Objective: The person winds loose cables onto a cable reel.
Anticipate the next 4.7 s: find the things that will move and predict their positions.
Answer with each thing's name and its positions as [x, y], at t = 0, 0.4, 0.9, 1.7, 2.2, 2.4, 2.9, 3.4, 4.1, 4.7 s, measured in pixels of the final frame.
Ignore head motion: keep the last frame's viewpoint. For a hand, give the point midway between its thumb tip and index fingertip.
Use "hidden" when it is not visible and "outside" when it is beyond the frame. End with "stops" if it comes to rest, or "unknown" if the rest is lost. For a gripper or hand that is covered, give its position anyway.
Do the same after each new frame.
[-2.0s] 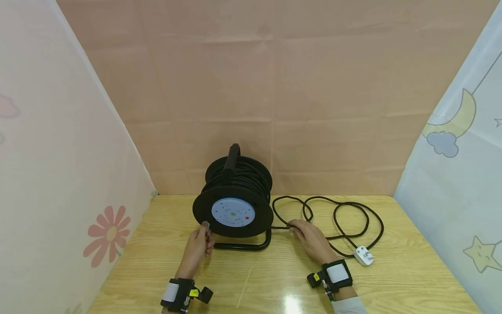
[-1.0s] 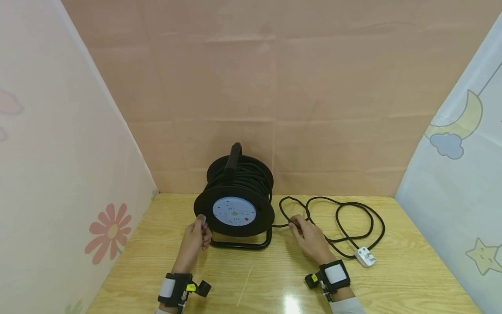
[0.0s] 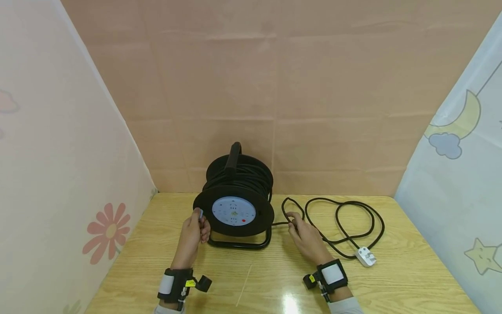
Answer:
left hand: [202, 218] [202, 214] [203, 210] [204, 209] [204, 208] [205, 208] [208, 205] [212, 204] [214, 204] [219, 205]

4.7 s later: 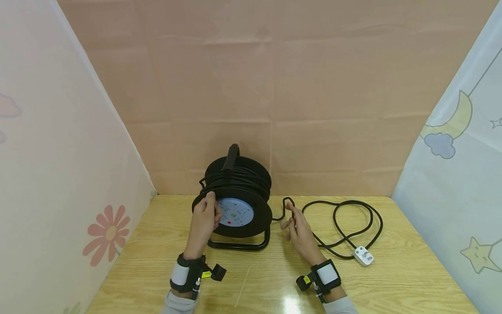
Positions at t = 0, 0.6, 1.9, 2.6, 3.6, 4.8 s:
left hand: [216, 205] [223, 204] [228, 201] [232, 201] [247, 204] [265, 211]
right hand: [293, 213] [293, 212] [288, 216] [287, 220] stops

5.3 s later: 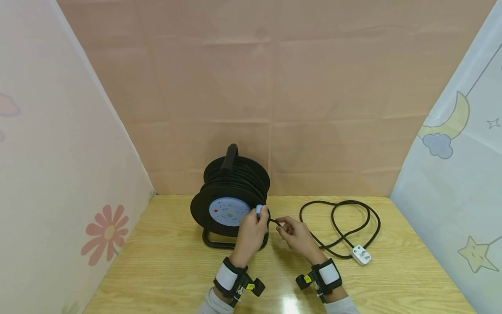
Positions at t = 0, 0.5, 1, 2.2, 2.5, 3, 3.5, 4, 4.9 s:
black power cable with white plug: [332, 218] [332, 218] [331, 219] [330, 219] [328, 219] [327, 219] [325, 219] [324, 216] [323, 213]
left hand: [269, 217] [272, 222] [273, 228] [271, 235] [270, 236] [268, 238] [266, 240] [265, 241] [255, 244]
right hand: [280, 227] [281, 233] [282, 239] [285, 244] [286, 244] [289, 242] [300, 236] [308, 231] [315, 232]

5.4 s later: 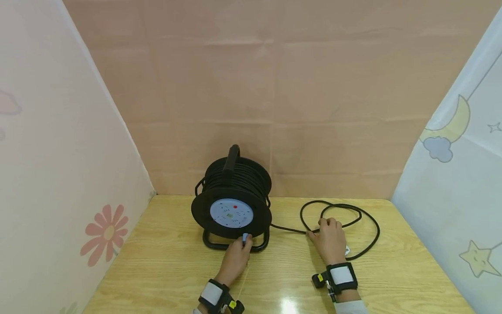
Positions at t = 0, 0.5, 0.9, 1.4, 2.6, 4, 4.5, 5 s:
left hand: [253, 245] [251, 245] [248, 245] [248, 246] [243, 246] [233, 246] [230, 245] [224, 244]
right hand: [318, 232] [327, 224] [322, 227] [321, 227] [320, 229] [330, 223] stops

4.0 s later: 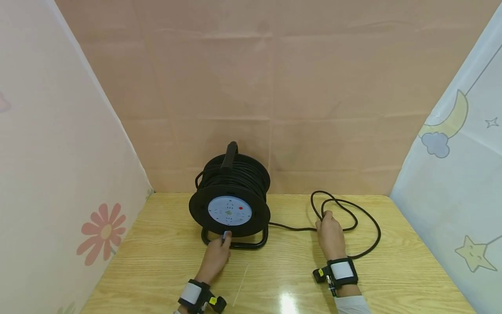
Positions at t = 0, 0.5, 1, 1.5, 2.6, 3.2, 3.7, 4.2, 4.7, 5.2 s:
left hand: [232, 244] [228, 243] [223, 242] [221, 240] [212, 235] [207, 232] [202, 226] [199, 223] [198, 219] [198, 213]

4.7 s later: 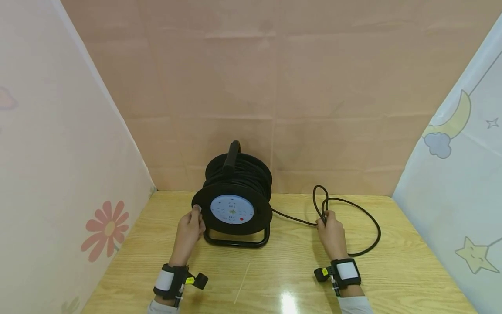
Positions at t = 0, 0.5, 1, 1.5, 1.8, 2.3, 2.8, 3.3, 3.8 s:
left hand: [200, 217] [200, 211] [202, 208] [207, 204] [210, 202] [215, 200] [224, 199] [231, 199] [235, 199]

